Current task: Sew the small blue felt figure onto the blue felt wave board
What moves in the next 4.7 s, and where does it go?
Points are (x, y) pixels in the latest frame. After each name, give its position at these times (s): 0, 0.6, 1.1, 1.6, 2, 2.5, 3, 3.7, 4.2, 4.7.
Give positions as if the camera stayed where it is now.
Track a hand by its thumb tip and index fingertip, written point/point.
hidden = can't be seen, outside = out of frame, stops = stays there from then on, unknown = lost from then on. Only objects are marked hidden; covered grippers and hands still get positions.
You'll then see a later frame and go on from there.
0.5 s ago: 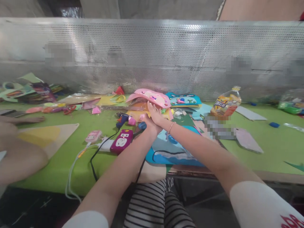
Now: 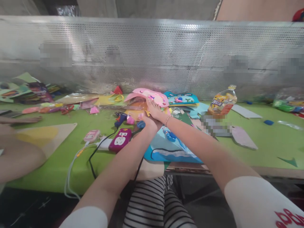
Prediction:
thin black clay strip: (148, 115) (155, 116) (147, 114) (151, 114) (144, 114) (145, 112) (147, 113) (149, 114) (151, 115) (155, 114)
left hand: (144, 110)/(153, 101) (141, 109)/(153, 106) (139, 109)/(152, 101) (140, 109)/(151, 107) (138, 111)/(149, 106) (137, 108)/(151, 103) (144, 109)/(154, 101) (142, 109)/(152, 103) (141, 108)/(153, 108) (144, 106)/(155, 109)
right hand: (147, 108)/(146, 99) (156, 107)/(153, 105) (150, 110)/(145, 104) (151, 117)/(149, 117) (144, 111)/(144, 114) (150, 103)/(146, 102) (150, 106)/(148, 101) (150, 109)/(147, 103) unknown

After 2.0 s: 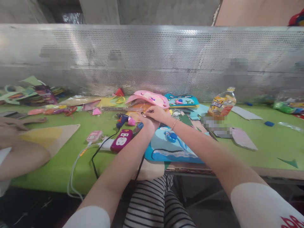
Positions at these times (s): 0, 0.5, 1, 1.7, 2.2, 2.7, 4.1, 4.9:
thin black clay strip: (144, 115) (146, 113) (148, 114) (149, 115) (152, 116) (155, 115) (188, 121) (186, 132)
left hand: (139, 112)/(149, 107) (138, 110)/(152, 104) (145, 110)/(155, 103) (143, 110)/(153, 105) (142, 110)/(154, 109) (145, 107)/(156, 110) (189, 126)/(186, 124) (191, 132)/(187, 132)
right hand: (145, 113)/(145, 115) (150, 105)/(147, 104) (151, 107)/(149, 102) (151, 110)/(148, 105) unknown

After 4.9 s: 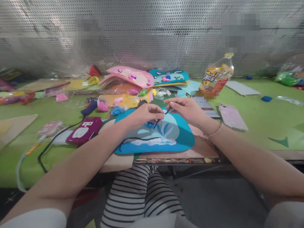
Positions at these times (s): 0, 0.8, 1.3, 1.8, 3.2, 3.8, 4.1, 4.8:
thin black clay strip: (161, 118) (168, 121) (165, 118) stops
left hand: (166, 117)/(163, 117) (174, 117)/(167, 119) (173, 118)/(169, 116) (173, 112)/(170, 117) (172, 114)/(170, 118) (172, 115)/(172, 118) (171, 113)/(171, 117) (171, 116)/(171, 120)
right hand: (168, 103)/(164, 104) (166, 104)/(166, 104) (169, 103)/(171, 106) (170, 100)/(169, 100) (170, 101)/(171, 104) (170, 100)/(170, 103) (170, 100)/(167, 103) (171, 101)/(164, 104)

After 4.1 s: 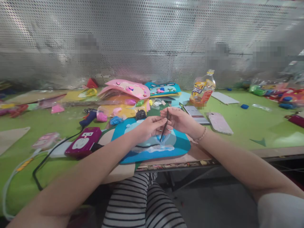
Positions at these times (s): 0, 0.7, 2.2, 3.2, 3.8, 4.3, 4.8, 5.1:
right hand: (168, 110)/(165, 112) (168, 110)/(163, 113) (170, 114)/(168, 117) (170, 113)/(164, 114) (169, 112)/(166, 116) (169, 115)/(169, 117) (169, 114)/(169, 118) (171, 112)/(164, 114)

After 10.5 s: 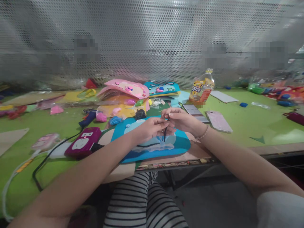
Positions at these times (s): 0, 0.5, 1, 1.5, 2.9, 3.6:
left hand: (170, 124)/(173, 127) (170, 123)/(172, 126) (170, 123)/(171, 126) (168, 120)/(170, 123) (169, 121)/(171, 124) (167, 117)/(169, 121)

